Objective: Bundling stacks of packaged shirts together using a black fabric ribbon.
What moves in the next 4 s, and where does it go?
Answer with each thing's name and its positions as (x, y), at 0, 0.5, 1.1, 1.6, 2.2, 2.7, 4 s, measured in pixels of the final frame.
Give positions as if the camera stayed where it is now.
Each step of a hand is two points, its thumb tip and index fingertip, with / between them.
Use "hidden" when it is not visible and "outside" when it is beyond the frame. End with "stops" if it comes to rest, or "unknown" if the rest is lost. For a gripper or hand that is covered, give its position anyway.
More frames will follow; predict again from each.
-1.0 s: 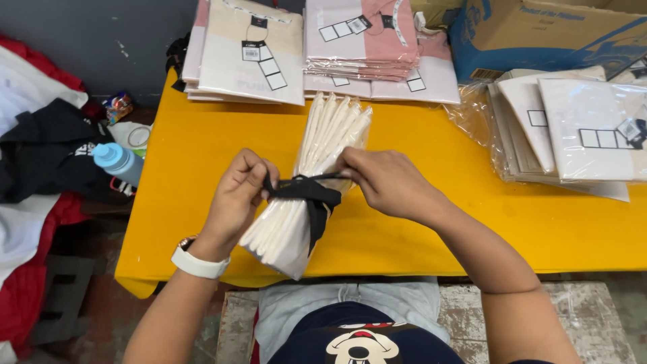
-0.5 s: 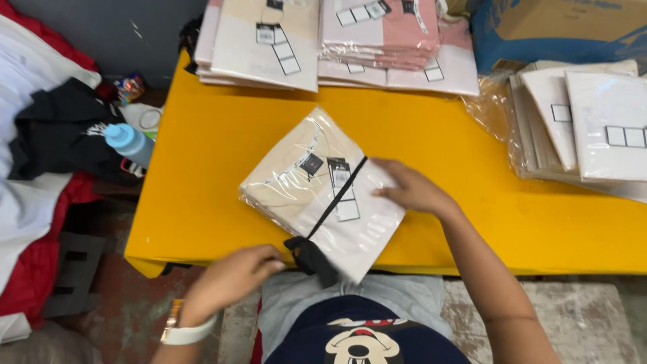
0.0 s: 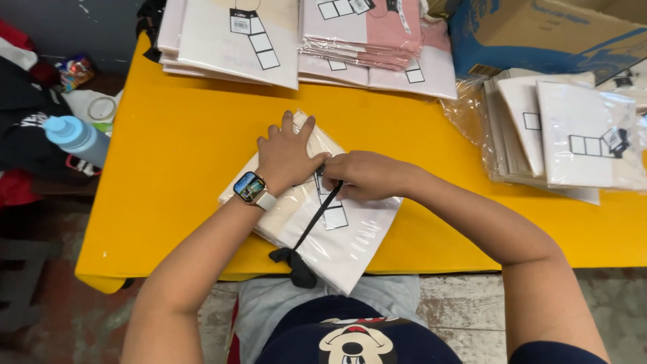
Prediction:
stack of packaged cream and white shirts: (311, 204) (319, 197) (327, 194) (329, 203) (330, 203) (327, 208) (352, 170)
black fabric ribbon: (300, 251) (290, 235) (313, 213) (309, 221) (332, 199) (329, 211) (377, 197)
left hand: (327, 154)/(310, 120) (329, 152)/(323, 117) (339, 148)/(331, 115) (347, 159)/(345, 125) (347, 158)/(345, 126) (252, 184)/(236, 212) (350, 150)/(340, 110)
right hand: (337, 196)/(333, 188) (330, 182)/(337, 177) (357, 141)/(361, 138) (342, 185)/(339, 186) (360, 165)/(366, 165) (380, 166)/(373, 177) (371, 147)/(379, 115)

